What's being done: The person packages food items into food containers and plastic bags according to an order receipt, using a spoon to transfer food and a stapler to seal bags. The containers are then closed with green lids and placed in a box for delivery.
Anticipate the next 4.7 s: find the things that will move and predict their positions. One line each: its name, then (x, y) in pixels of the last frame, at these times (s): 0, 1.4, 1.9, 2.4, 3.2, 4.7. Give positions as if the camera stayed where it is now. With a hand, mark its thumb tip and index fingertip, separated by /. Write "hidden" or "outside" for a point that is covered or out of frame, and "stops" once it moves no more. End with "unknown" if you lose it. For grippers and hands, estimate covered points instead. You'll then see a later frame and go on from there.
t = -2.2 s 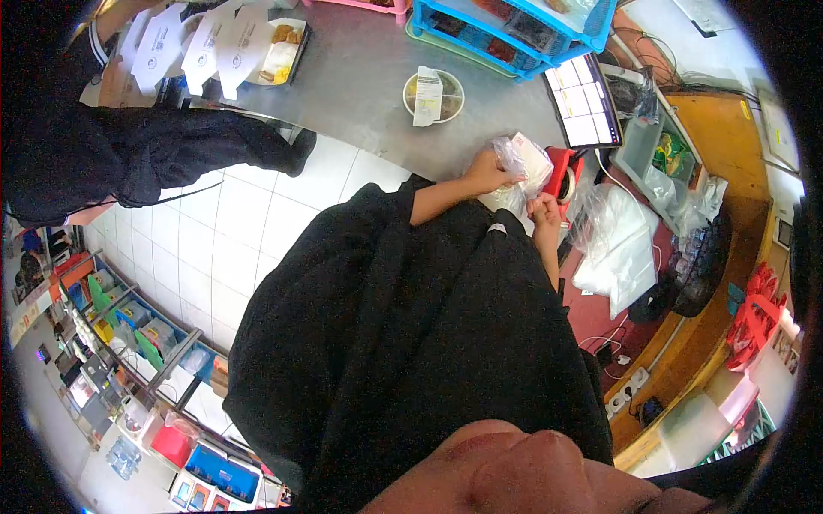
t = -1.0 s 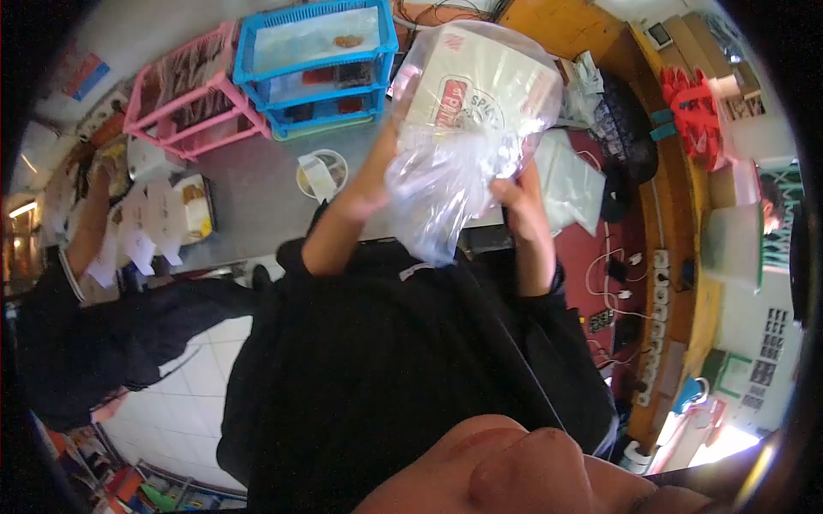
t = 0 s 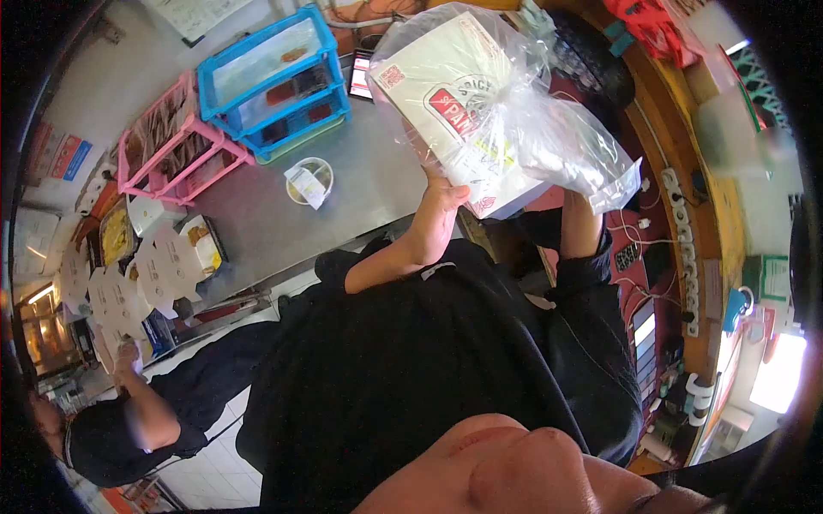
white and red food box in a knotted clear bag: (463, 109) (668, 311) (675, 315) (652, 320) (669, 329) (676, 361)
left hand: (465, 190)/(456, 130) (654, 364)/(660, 327) (662, 356)/(663, 309) (621, 319)/(635, 298) unknown
right hand: (557, 105)/(535, 84) (687, 326)/(685, 302) (689, 322)/(686, 299) (690, 336)/(689, 314) (644, 371)/(684, 346) (654, 396)/(671, 397)

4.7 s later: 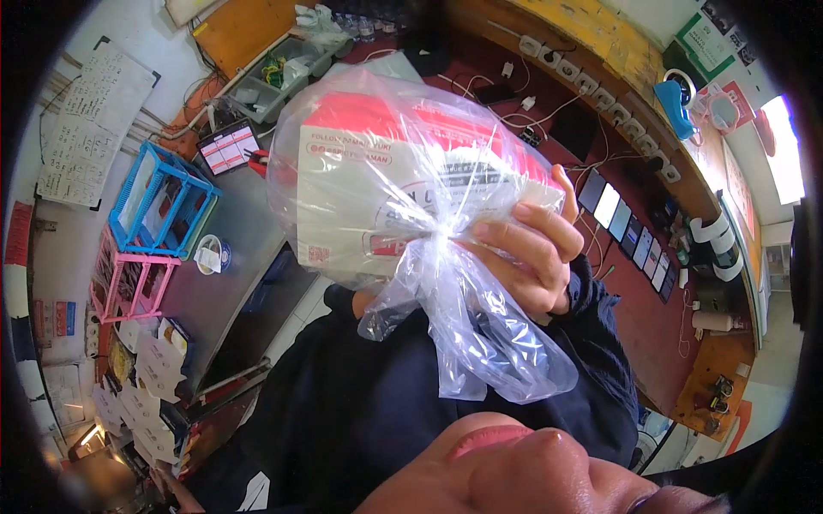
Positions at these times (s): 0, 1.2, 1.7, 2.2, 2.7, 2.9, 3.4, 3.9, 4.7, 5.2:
white and red food box in a knotted clear bag: (411, 193) hidden (415, 130) (428, 129) (414, 119) (419, 125) (421, 141) stops
long paper order receipt: hidden hidden hidden hidden hidden hidden hidden hidden (534, 57) (596, 136)
right hand: (453, 269)/(458, 253) (640, 54)/(619, 14) outside outside outside outside outside unknown

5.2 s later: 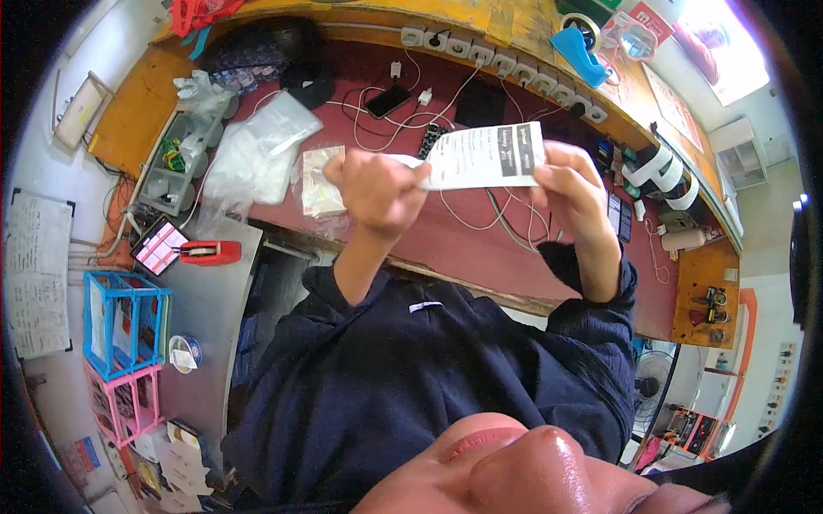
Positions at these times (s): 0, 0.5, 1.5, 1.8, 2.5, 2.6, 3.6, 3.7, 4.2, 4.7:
long paper order receipt: (473, 157) (474, 175) (575, 80) (578, 90) (498, 167) (441, 183) (318, 185) (318, 186) (315, 195) (321, 200)
left hand: (432, 163)/(420, 174) (489, 147)/(484, 187) (590, 48)/(594, 53) (588, 60)/(589, 60) (497, 145)/(494, 119) (444, 160)/(416, 129) (299, 201)/(342, 176) (299, 201)/(342, 177) (302, 205)/(343, 175) (304, 206)/(345, 176)
right hand: (541, 170)/(523, 185) (576, 170)/(568, 174) (608, 53)/(602, 53) (605, 52)/(599, 56) (626, 113)/(620, 111) (580, 132)/(574, 132) (370, 177)/(369, 183) (363, 185)/(362, 192) (315, 185)/(329, 201) (328, 213)/(341, 228)

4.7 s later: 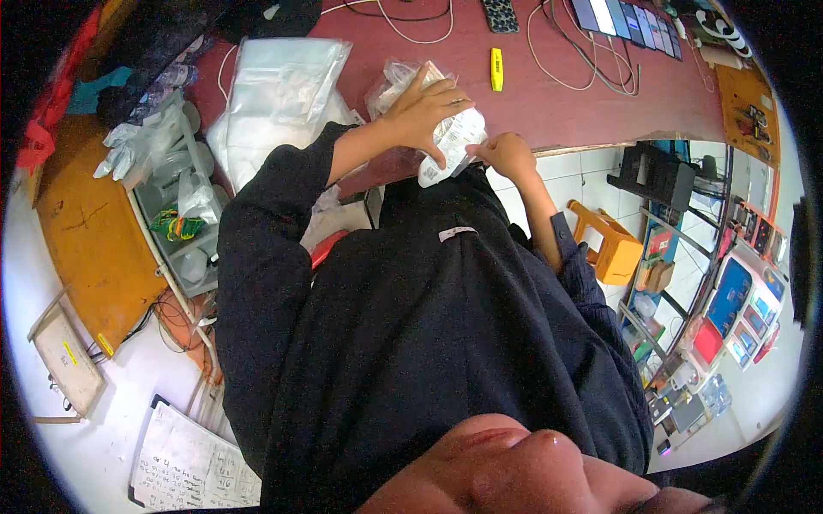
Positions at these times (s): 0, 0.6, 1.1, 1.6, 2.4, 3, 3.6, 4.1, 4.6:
white and red food box in a knotted clear bag: (419, 109) (424, 112) (596, 6) hidden hidden hidden hidden hidden hidden
long paper order receipt: (451, 143) (457, 142) (673, 107) hidden hidden hidden hidden hidden hidden
round lidded food bowl with order slip: (357, 360) (357, 360) (357, 360) (357, 360) (355, 358) (347, 310) stops
clear plastic carrier bag: hidden hidden hidden hidden hidden (269, 99) (317, 192) (431, 221) (432, 308)
left hand: (439, 163)/(474, 104) (447, 146)/(456, 78) (290, 201)/(274, 189) (369, 290)/(354, 285) (351, 362)/(347, 372) (357, 338)/(342, 351) (339, 239)/(328, 218) (418, 283)/(412, 266) (446, 310)/(440, 304)
right hand: (468, 152)/(487, 159) (493, 106)/(502, 83) unknown

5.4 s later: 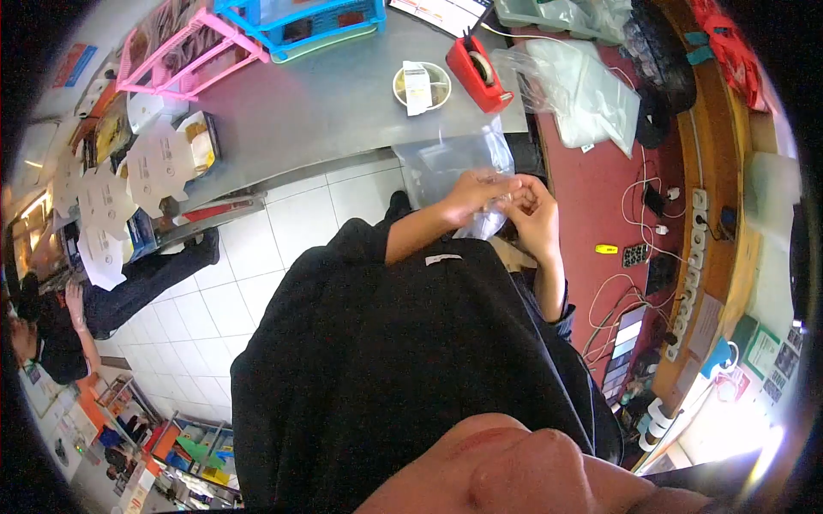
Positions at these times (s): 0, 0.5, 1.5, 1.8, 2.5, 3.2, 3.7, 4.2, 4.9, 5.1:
clear plastic carrier bag: (457, 173) (470, 167) (402, 225) (425, 218) (504, 194) (420, 133) (423, 101) (398, 113) (388, 94) (366, 100)
plastic-wrapped spoon packet: hidden hidden hidden hidden hidden hidden (557, 12) (563, 6) outside (355, 113)
left hand: (513, 185)/(514, 186) (499, 171)/(508, 171) (409, 227)/(406, 224) (386, 235)/(382, 233) (346, 201)/(346, 194) (400, 187)/(370, 126) (403, 155)/(371, 95) (375, 162)/(341, 113) (367, 144)/(320, 94) (363, 145)/(301, 102)
right hand: (505, 201)/(513, 180) (521, 185)/(529, 169) (405, 215)/(407, 213) (417, 200)/(418, 199) (507, 165)/(488, 148) (538, 5)/(530, 2) outside outside outside (372, 106)/(358, 105)

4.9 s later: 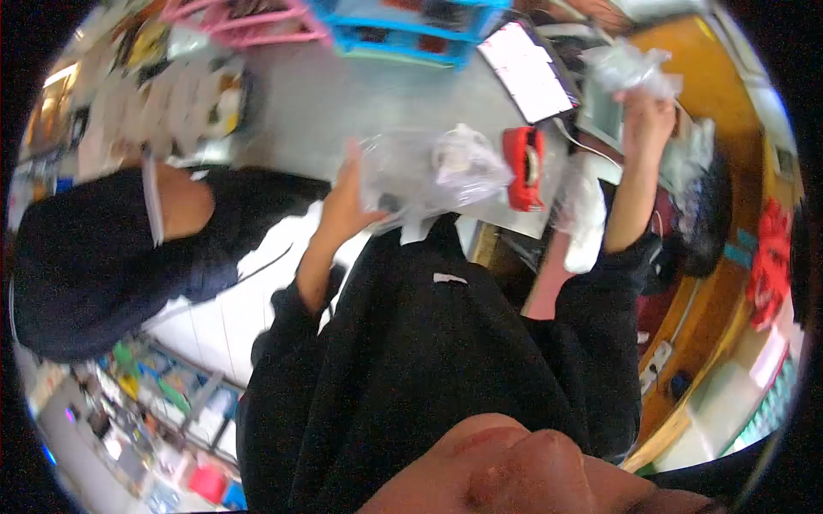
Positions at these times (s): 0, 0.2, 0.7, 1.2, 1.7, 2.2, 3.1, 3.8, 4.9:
round lidded food bowl with order slip: (462, 157) (462, 157) (461, 155) (348, 169) (353, 169) (371, 165) (392, 159) stops
clear plastic carrier bag: (424, 176) (403, 162) (355, 160) (359, 165) (340, 175) (362, 161) (395, 184) (407, 187) (411, 182)
plastic-wrapped spoon packet: (630, 71) (386, 162) (349, 153) hidden hidden hidden hidden hidden hidden
left hand: (382, 215)/(358, 146) (379, 207)/(337, 137) (339, 202)/(288, 156) (349, 201)/(298, 146) (275, 198)/(279, 161) (400, 171)/(383, 97) (434, 281)/(451, 224) (445, 288)/(475, 247) (440, 293)/(472, 250)
right hand: (619, 90)/(623, 79) (406, 166)/(393, 158) (442, 175)/(435, 133) (353, 195)/(331, 138) (421, 170)/(414, 144) (404, 156)/(397, 127) (388, 177)/(404, 159) (381, 168)/(413, 147) (390, 147)/(418, 150)

